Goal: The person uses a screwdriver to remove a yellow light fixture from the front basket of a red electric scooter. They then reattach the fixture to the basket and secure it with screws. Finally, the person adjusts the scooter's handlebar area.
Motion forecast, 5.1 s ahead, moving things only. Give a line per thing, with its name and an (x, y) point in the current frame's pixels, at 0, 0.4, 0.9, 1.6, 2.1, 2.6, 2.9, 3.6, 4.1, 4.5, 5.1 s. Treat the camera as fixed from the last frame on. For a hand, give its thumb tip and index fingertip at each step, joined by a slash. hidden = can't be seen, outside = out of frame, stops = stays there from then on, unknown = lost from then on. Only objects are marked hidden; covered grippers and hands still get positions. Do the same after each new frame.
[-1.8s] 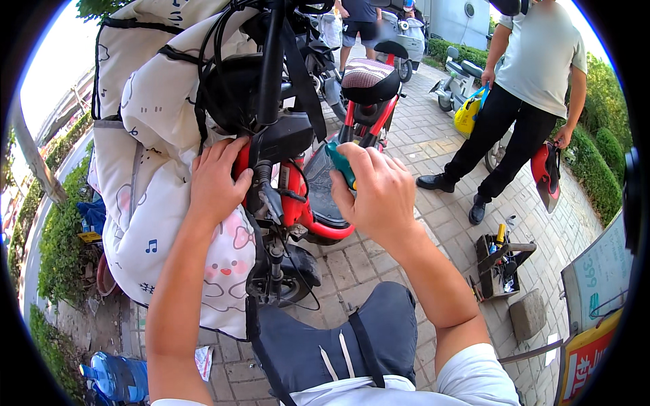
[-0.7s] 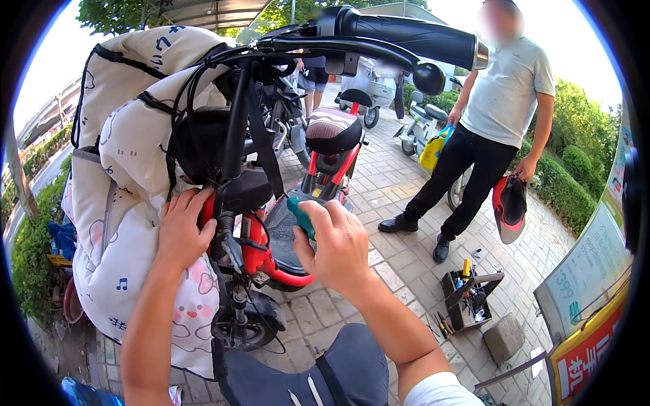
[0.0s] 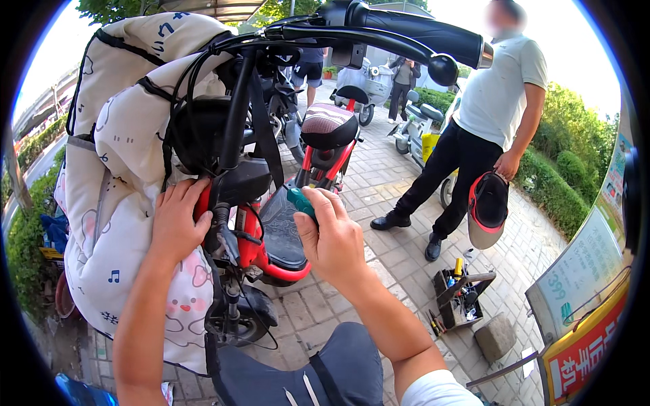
green-handled screwdriver: (298, 198) (296, 197) (294, 198) (300, 200) (297, 204) (298, 200) (300, 198) (301, 202) (306, 206) (312, 202) (329, 220)
right hand: (300, 219)/(307, 197) (298, 218)/(298, 201) (302, 220)/(300, 203) (309, 216)/(308, 198) (303, 219)/(305, 201) (302, 221)/(306, 203) (306, 219)/(306, 201) (311, 216)/(312, 202) (313, 220)/(321, 203) (320, 216)/(333, 201) (338, 242)/(350, 235)

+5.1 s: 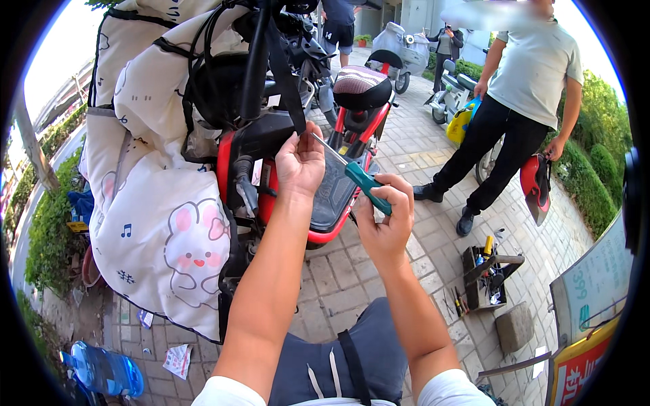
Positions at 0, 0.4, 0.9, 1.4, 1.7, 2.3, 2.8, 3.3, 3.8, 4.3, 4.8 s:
green-handled screwdriver: (355, 174) (387, 212) (393, 240) (384, 241) (298, 239) (267, 226) (268, 223) (223, 230) (226, 228) (237, 226) (233, 228)
left hand: (296, 134)/(301, 125) (293, 128)/(294, 126) (295, 129)/(296, 126) (304, 181)/(312, 178) (266, 212)/(283, 208) (258, 208)/(273, 204) (250, 212)/(270, 212) (234, 276)/(208, 251) (243, 261)/(217, 242) (250, 258)/(229, 242) (251, 257)/(225, 265)
right hand: (365, 199)/(377, 191) (395, 237)/(408, 233) (398, 262)/(412, 255) (388, 266)/(404, 254) (302, 269)/(319, 247) (274, 247)/(281, 225) (278, 235)/(274, 231) (224, 228)/(214, 236) (235, 227)/(227, 236) (244, 223)/(235, 234) (243, 216)/(241, 233)

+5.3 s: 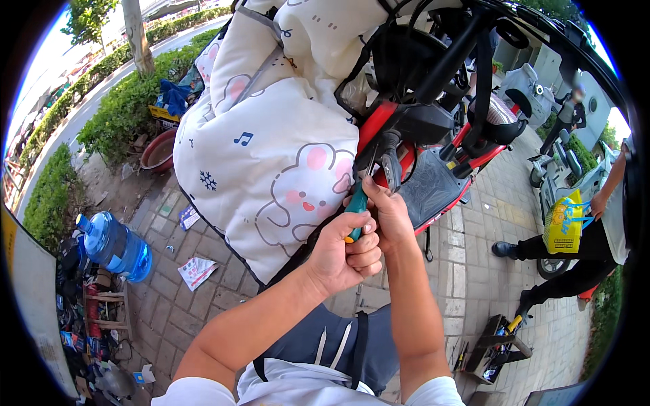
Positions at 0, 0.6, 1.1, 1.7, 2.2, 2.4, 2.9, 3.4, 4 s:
green-handled screwdriver: (360, 197) (368, 198) (373, 195) (378, 195) (379, 191) (390, 192) (381, 193) stops
white bunny-print windshield quilt: (281, 93) (281, 93) (281, 93) (292, 99) (295, 97) stops
left hand: (371, 210)/(369, 230) (362, 197)/(380, 220) (351, 200)/(368, 211) (363, 177)/(361, 161) (360, 183)/(360, 168) stops
right hand: (372, 178)/(361, 191) (370, 171)/(355, 181) (392, 202)/(384, 196) (388, 207)/(381, 202) (374, 205)/(389, 190) (383, 203)/(393, 191) (376, 200)/(386, 188) (375, 211)/(390, 197) (373, 204)/(391, 190)

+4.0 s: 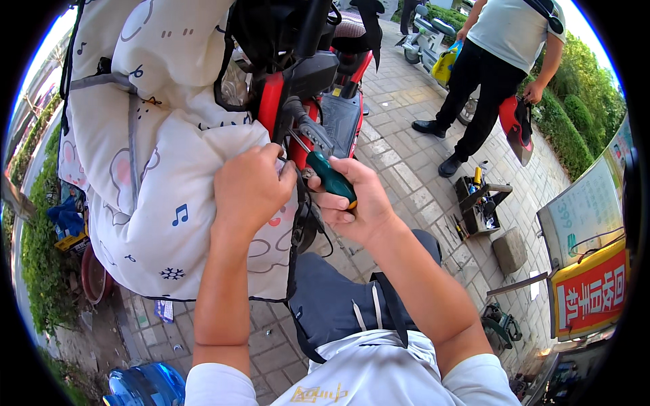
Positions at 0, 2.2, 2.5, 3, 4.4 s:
white bunny-print windshield quilt: (173, 134) (156, 129) (156, 130) (157, 127) (158, 123)
left hand: (288, 167)/(276, 156) (279, 162)/(270, 154) (280, 163)/(272, 154) (279, 163)/(271, 155) (274, 159)/(269, 155)
right hand: (316, 181)/(318, 156) (307, 200)/(315, 174) (306, 197)/(318, 177) (304, 201)/(310, 184) (303, 202)/(304, 182)

